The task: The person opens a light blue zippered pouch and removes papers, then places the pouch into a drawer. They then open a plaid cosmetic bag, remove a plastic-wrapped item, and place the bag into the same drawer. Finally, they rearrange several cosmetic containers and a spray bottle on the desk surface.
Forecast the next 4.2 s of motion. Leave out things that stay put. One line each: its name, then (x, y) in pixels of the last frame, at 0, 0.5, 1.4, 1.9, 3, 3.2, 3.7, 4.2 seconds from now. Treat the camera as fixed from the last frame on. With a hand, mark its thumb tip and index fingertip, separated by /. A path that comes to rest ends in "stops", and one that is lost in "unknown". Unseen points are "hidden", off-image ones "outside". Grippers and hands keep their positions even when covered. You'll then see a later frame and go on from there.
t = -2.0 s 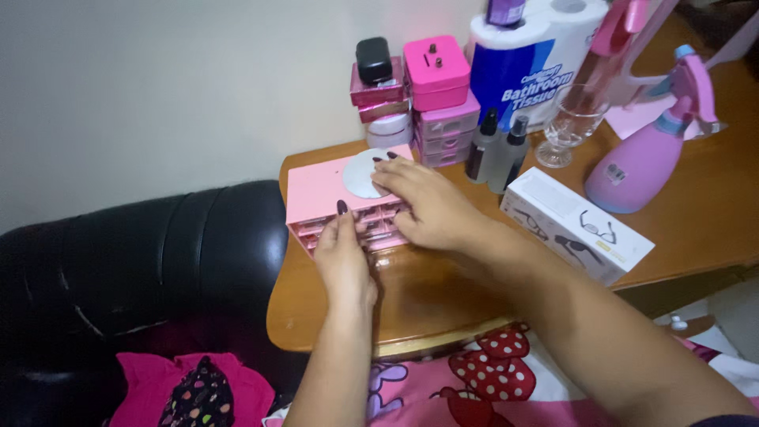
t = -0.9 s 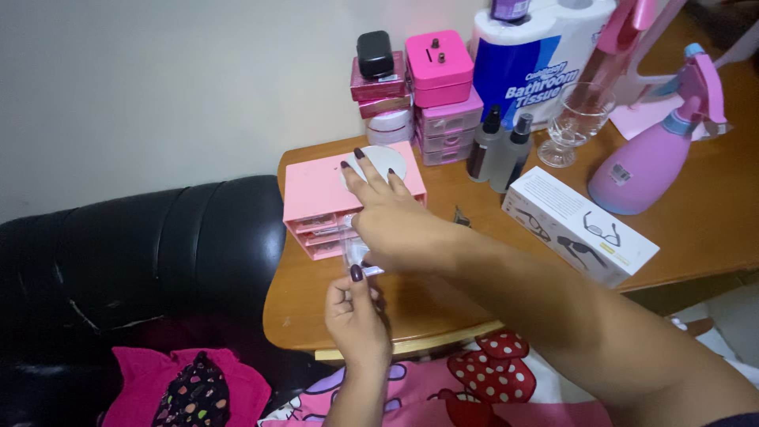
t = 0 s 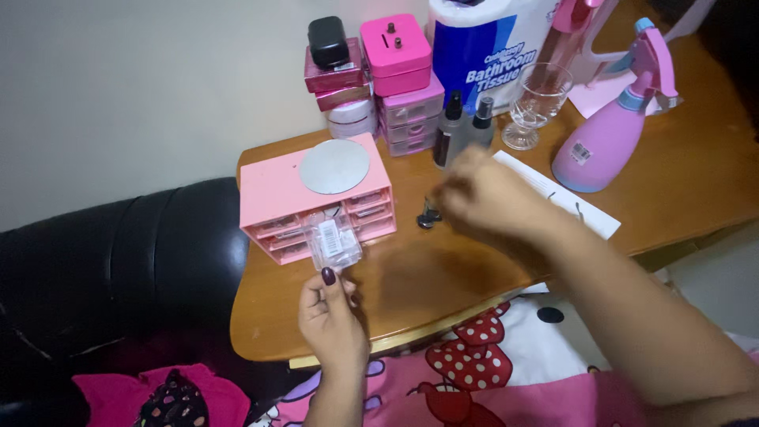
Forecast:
small clear drawer with barcode label: (333, 242) (335, 241) (327, 242) (329, 223) (317, 214) stops
small clear drawer with cosmetics: (366, 200) (366, 200) (366, 200) (366, 200) (374, 220) (372, 220) (373, 243) (362, 228)
small black clip: (428, 215) (419, 212) (334, 241) (328, 220) hidden hidden hidden hidden
left hand: (328, 278)/(338, 278) (327, 275)/(335, 275) (328, 276)/(333, 276) (315, 238)/(320, 242) (373, 250)/(373, 256) (376, 254)/(376, 257) (381, 260)/(385, 264) (376, 259)/(383, 262)
right hand: (445, 196)/(440, 185) (424, 214)/(419, 184) (342, 259)/(331, 222) (410, 253)/(404, 224) (421, 232)/(416, 207) (394, 222)/(389, 210) (372, 224)/(367, 211) (388, 237)/(375, 233)

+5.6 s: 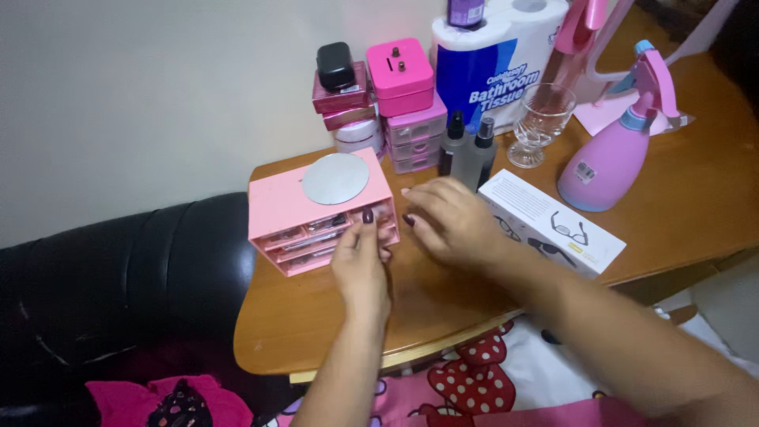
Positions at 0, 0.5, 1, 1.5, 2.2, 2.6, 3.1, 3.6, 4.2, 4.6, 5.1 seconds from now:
light pink mini drawer organizer: (323, 210) (302, 197) (267, 168) (255, 170) (275, 175) (272, 172) (277, 160) (275, 145) (271, 135) (253, 137) (241, 134)
small clear drawer with cosmetics: (371, 215) (295, 144) stops
black earbud case: (336, 65) (336, 65) (336, 65) (336, 65) (336, 65) (336, 65) (336, 65) (336, 65) (320, 67) (310, 128) (261, 75)
magenta Skintific box: (340, 93) (340, 93) (340, 93) (340, 93) (334, 84) (331, 80) (332, 78) (329, 81) (272, 42) stops
left hand: (369, 225)/(374, 219) (278, 220)/(235, 221) (232, 183)/(226, 201) (215, 186)/(217, 204) (235, 180)/(237, 204) (234, 180)/(240, 208) (251, 174)/(240, 207) (263, 160)/(227, 169) (272, 157)/(222, 148) (322, 165)/(300, 129) (299, 160)/(264, 141)
right hand: (410, 222)/(406, 188) (350, 208)/(362, 157) (314, 179)/(328, 143) (309, 183)/(322, 150) (357, 119)/(353, 82) (335, 121)/(349, 73) (362, 96)/(363, 76) (362, 105)/(364, 79) (331, 55)/(320, 61) (321, 128)/(317, 128) (272, 91)/(300, 70)

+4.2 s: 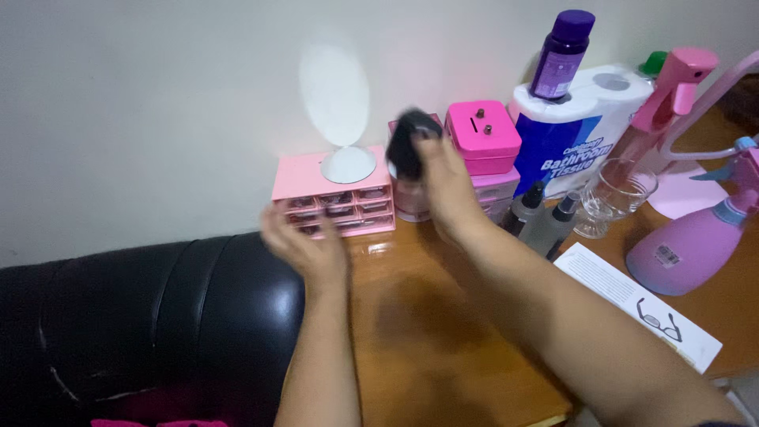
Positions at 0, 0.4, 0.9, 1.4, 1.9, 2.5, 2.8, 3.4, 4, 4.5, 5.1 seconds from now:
light pink mini drawer organizer: (334, 193) (322, 197) (317, 196) (317, 198) (327, 195) (285, 202) stops
black earbud case: (412, 142) (388, 198) (347, 143) (348, 160) stops
magenta Skintific box: (401, 123) (401, 123) (401, 123) (383, 141) (397, 141) (346, 143) (288, 173) (240, 225) (255, 240) (251, 248) (248, 222)
left hand: (329, 212)/(281, 200) (392, 233)/(367, 191) (358, 220)/(328, 198) (355, 223)/(323, 200) (303, 214)/(274, 215) (321, 214)/(272, 206) (333, 229)/(289, 197) (336, 231)/(243, 222) (231, 234)/(280, 189) (274, 214)/(299, 191) (251, 225)/(281, 191)
right hand: (419, 130)/(400, 130) (392, 195)/(381, 190) (342, 151)/(371, 133) (379, 140)/(401, 99) (409, 160)/(400, 124) (396, 121)/(384, 129) (355, 150)/(337, 160) (322, 167)/(299, 186) (323, 207)/(322, 188) (330, 203)/(316, 187) (279, 238)/(238, 176)

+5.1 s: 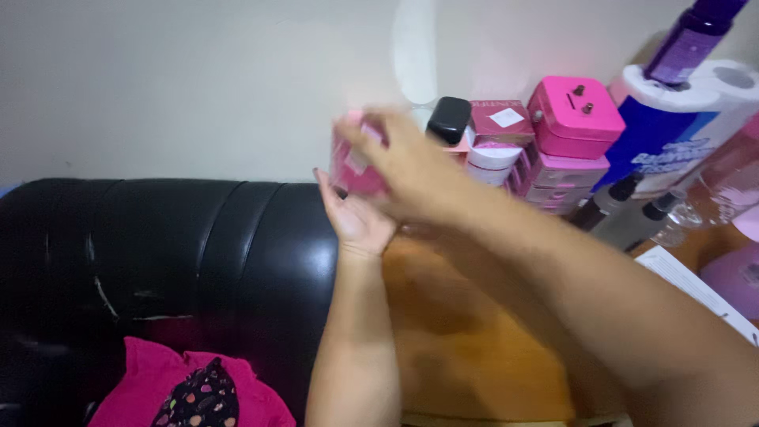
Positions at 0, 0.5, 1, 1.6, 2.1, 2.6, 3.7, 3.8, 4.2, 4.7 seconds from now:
light pink mini drawer organizer: (445, 157) (445, 157) (445, 157) (403, 158) (406, 163) (380, 166) (387, 166) (402, 161) (410, 157) (415, 154)
black earbud case: (448, 120) (448, 120) (448, 120) (448, 120) (448, 120) (448, 120) (448, 120) (448, 120) (425, 115) (424, 119)
magenta Skintific box: (359, 160) (341, 153) (368, 110) (373, 128) stops
magenta Skintific box: (502, 122) (502, 122) (502, 122) (486, 119) (493, 152) (371, 83) (368, 102) stops
hot pink coin box: (575, 116) (575, 116) (575, 116) (575, 116) (575, 116) (575, 116) (575, 116) (575, 116) (575, 116) (562, 105)
left hand: (320, 174)/(354, 145) (321, 163)/(346, 138) (325, 183)/(326, 172) (343, 169)/(341, 156) (352, 174)/(343, 159) (349, 174)/(339, 159) stops
right hand: (357, 189)/(334, 117) (362, 171)/(360, 131) (378, 126)/(365, 103) (491, 151)/(490, 94) (513, 176)/(515, 151) (396, 85)/(384, 91) (374, 139)/(370, 82) (409, 116)/(418, 61) (430, 114)/(438, 97) (536, 117)/(600, 82)

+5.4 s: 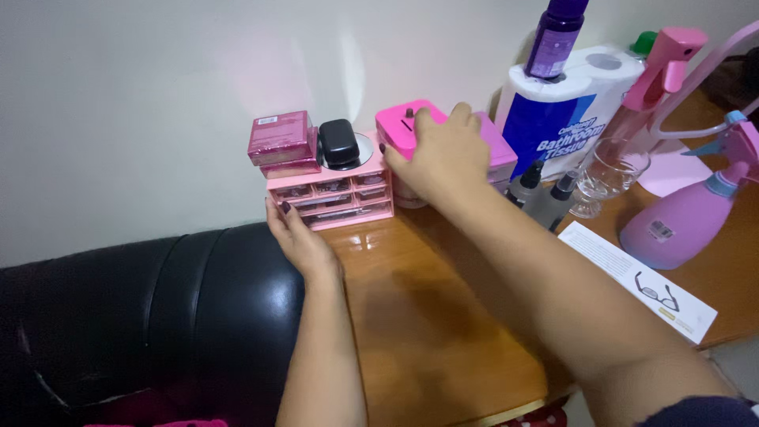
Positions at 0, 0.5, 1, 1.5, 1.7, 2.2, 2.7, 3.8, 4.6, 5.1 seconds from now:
hot pink coin box: (409, 128) (415, 145) stops
frosted mist bottle with black cap: (522, 190) (522, 190) (519, 204) (472, 107) (455, 103) stops
frosted mist bottle with clear cap: (551, 203) (551, 203) (551, 203) (551, 203) (551, 203) (551, 203) (558, 180) (491, 98) stops
white eyeglasses box: (638, 282) (638, 282) (638, 282) (638, 282) (638, 282) (638, 282) (638, 282) (638, 282) (467, 270) (337, 239)
left hand: (291, 211)/(272, 197) (293, 213)/(270, 200) (293, 218)/(268, 204) (293, 219)/(265, 202) (291, 217)/(263, 203) (292, 212)/(264, 202) (292, 214)/(263, 202) (293, 218)/(260, 205) (277, 229)/(265, 213) (249, 248)/(271, 229)
right hand: (391, 153)/(424, 116) (386, 148)/(432, 90) (524, 181)/(533, 169) (474, 59)/(490, 57) (452, 54)/(474, 52) (547, 166)/(580, 144) (563, 134)/(557, 136) (562, 151)/(581, 123) (482, 293)/(447, 234) (359, 255)/(332, 217)

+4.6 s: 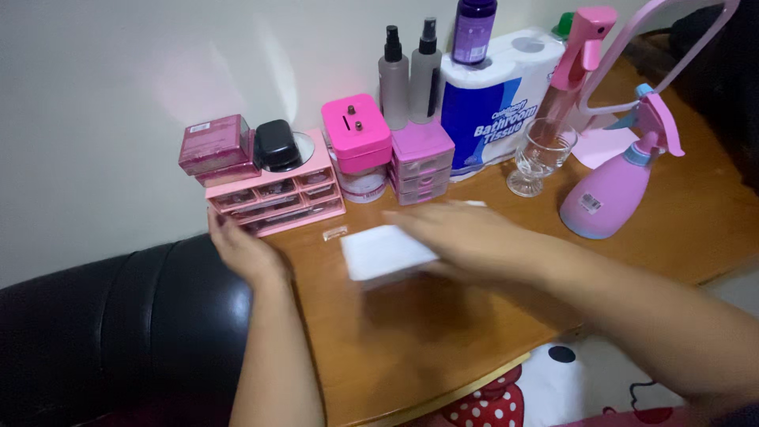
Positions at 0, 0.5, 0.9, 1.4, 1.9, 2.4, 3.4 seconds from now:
white eyeglasses box: (409, 246) (292, 228) (297, 223) (288, 227) stops
pink trigger spray bottle with blue trim: (612, 187) (612, 187) (612, 187) (618, 181) (668, 34) outside outside
left hand: (227, 223)/(214, 208) (204, 245)/(227, 224) (204, 247)/(225, 225) (203, 239)/(215, 221) (204, 237)/(207, 231) (208, 240)/(214, 235) (201, 241)/(197, 243)
right hand: (425, 266)/(387, 212) (313, 241)/(281, 206) (328, 243)/(319, 200) (590, 188)/(653, 150) (614, 57)/outside outside (541, 285)/(551, 261)

